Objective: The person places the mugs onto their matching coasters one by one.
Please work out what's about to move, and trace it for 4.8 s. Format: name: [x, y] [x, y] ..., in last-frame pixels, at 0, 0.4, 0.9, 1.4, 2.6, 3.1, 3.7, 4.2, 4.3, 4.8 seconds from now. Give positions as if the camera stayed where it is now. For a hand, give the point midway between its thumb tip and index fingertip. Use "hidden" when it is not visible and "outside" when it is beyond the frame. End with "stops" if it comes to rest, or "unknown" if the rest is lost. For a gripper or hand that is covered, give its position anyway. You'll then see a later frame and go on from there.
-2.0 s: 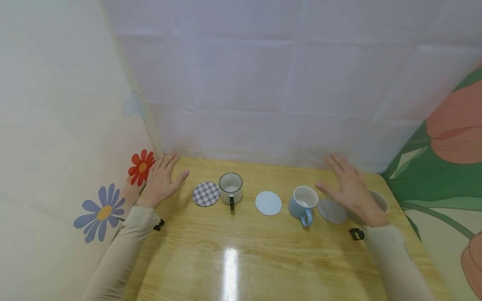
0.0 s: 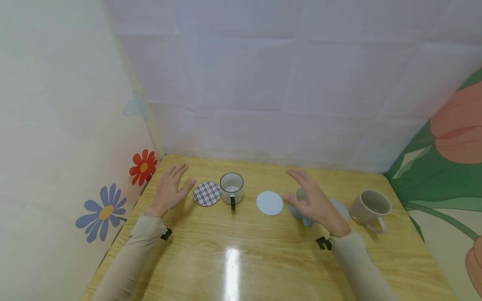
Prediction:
left hand: [193, 174] [194, 178] [197, 182] [200, 188] [203, 194] [203, 195] unknown
right hand: [290, 185] [285, 188] [279, 191] [274, 196] [261, 204] [258, 205] [253, 208] [246, 209] [245, 209] [242, 210]

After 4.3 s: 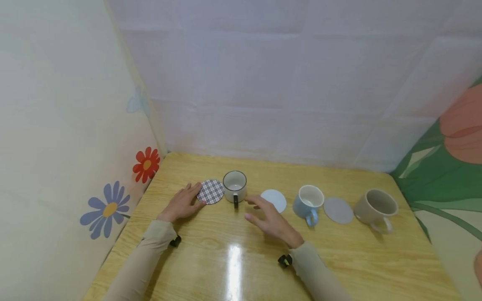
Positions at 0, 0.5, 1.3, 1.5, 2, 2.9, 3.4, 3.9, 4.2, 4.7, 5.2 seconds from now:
right hand: [247, 208] [245, 208] [239, 207] [238, 206] stops

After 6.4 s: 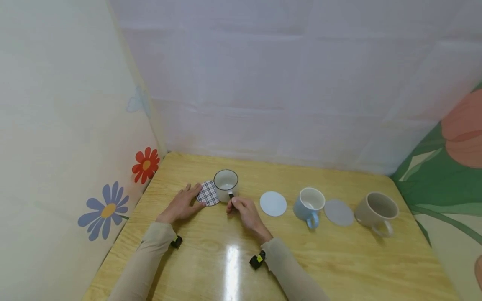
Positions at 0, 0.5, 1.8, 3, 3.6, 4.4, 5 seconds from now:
white mug with black rim and handle: [226, 185] [224, 183] [216, 184] [211, 183] stops
right hand: [233, 204] [230, 203] [224, 203] [219, 201] [217, 202] [213, 203] [213, 203]

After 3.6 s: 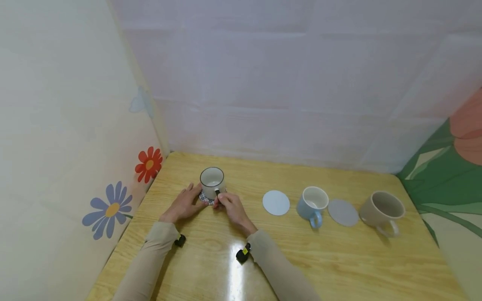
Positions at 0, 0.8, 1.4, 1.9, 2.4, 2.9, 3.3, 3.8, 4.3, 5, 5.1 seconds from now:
left hand: [209, 193] [210, 195] [210, 194] [209, 194] [209, 194] [208, 195] [205, 195] [198, 193] stops
right hand: [219, 201] [215, 202] [215, 202] [215, 202] [217, 200] [222, 201] [228, 200] [233, 201] [240, 200] [251, 200] [253, 200]

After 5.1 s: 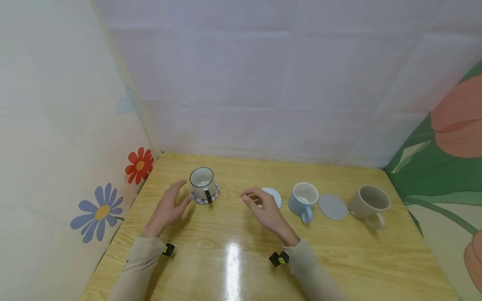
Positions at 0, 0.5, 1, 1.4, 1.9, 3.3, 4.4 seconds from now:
left hand: [190, 190] [194, 189] [200, 186] [204, 186] [213, 186] [237, 185] [255, 188]
right hand: [245, 197] [258, 198] [267, 200] [274, 202] [285, 201] [311, 197] [319, 201]

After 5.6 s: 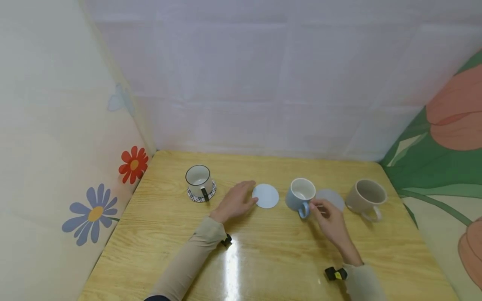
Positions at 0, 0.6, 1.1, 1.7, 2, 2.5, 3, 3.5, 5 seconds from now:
light blue mug: [300, 195] [300, 195] [300, 194] [301, 195] [301, 195] [301, 195] [301, 195] [301, 192] [294, 186]
right hand: [315, 206] [311, 209] [309, 210] [308, 212] [306, 214] [310, 216] [311, 215] [311, 213] [305, 208]

